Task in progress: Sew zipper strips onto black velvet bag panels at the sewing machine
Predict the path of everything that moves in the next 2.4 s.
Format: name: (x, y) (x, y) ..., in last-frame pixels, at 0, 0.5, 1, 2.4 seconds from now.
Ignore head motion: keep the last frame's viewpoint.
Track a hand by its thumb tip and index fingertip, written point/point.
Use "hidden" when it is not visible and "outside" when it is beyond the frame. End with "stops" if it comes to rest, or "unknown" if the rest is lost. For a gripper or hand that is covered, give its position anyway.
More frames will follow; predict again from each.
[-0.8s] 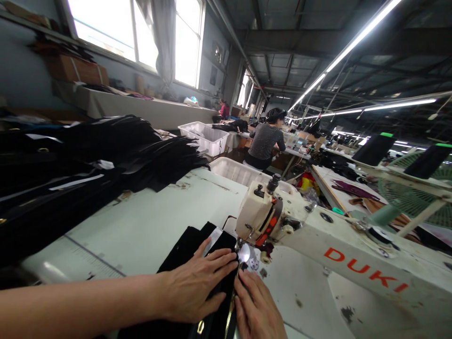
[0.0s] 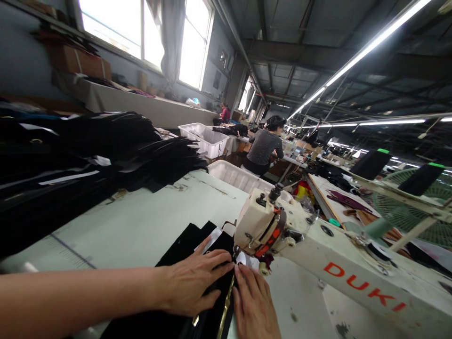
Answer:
black zipper strip with gold teeth: (227, 303) (226, 304) (226, 303) (231, 320)
left hand: (221, 296)/(239, 269) (221, 291)/(239, 268) (220, 290)/(239, 269) (201, 285)/(192, 310)
right hand: (236, 289)/(234, 268) (234, 288)/(234, 266) (234, 288)/(234, 266) outside

